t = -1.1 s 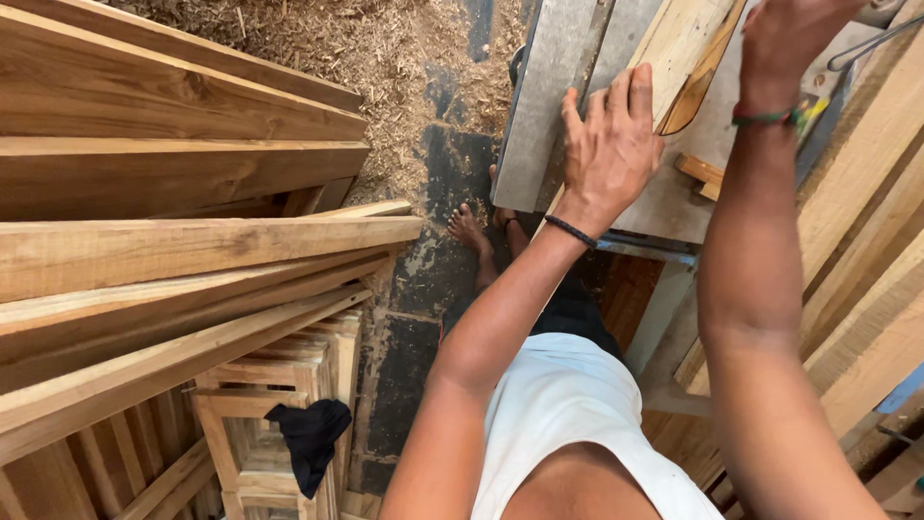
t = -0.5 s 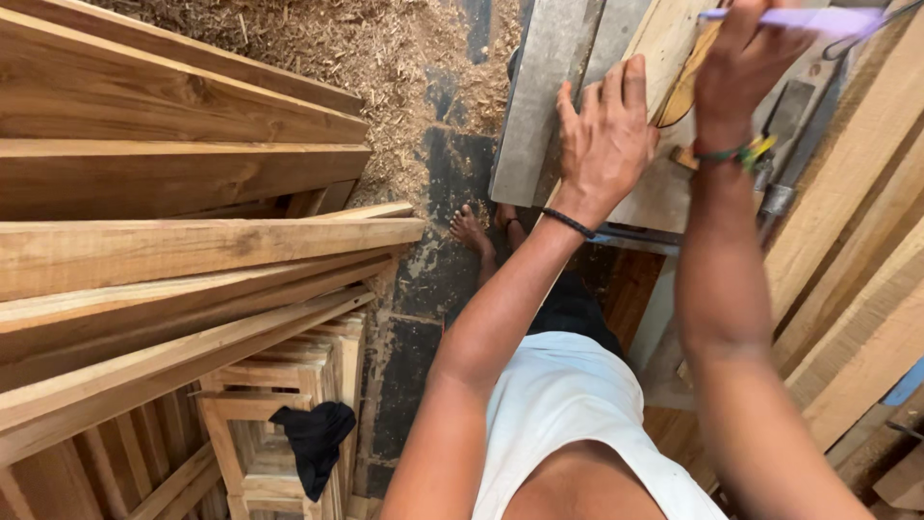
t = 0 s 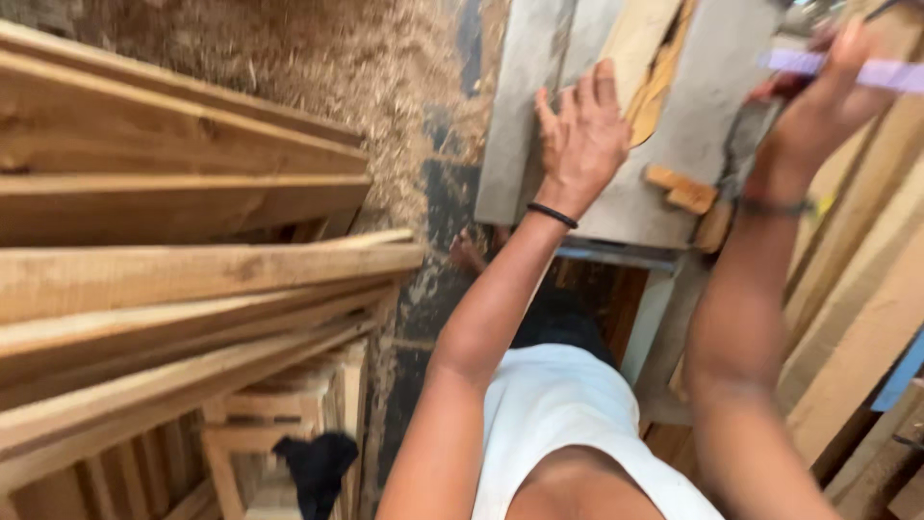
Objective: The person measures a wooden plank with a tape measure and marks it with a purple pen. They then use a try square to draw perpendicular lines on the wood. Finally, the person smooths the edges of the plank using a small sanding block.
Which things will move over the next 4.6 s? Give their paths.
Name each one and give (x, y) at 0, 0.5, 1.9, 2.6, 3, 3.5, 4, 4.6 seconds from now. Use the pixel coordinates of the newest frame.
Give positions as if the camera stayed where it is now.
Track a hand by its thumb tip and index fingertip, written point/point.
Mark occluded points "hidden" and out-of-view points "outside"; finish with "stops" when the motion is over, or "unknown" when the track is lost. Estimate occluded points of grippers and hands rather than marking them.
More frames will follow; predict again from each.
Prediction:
purple pen: (845, 69) (752, 275) (574, 396) (570, 399) (578, 388) (574, 387) (574, 385) (556, 445)
long pale wooden plank: (618, 87) (577, 193) (569, 242) (567, 256) (568, 263) (559, 280) (556, 285) (557, 291)
left hand: (621, 115)/(602, 58) (659, 98)/(616, 34) (526, 293)/(549, 303) (526, 298)/(548, 306) (527, 298)/(550, 304) (527, 297)/(549, 311) stops
right hand: (850, 47)/(813, 59) (724, 238)/(719, 227) (542, 363)/(545, 355) (539, 366)/(539, 359) (546, 355)/(543, 351) (546, 358)/(546, 354) (549, 359)/(546, 353) (534, 411)/(529, 407)

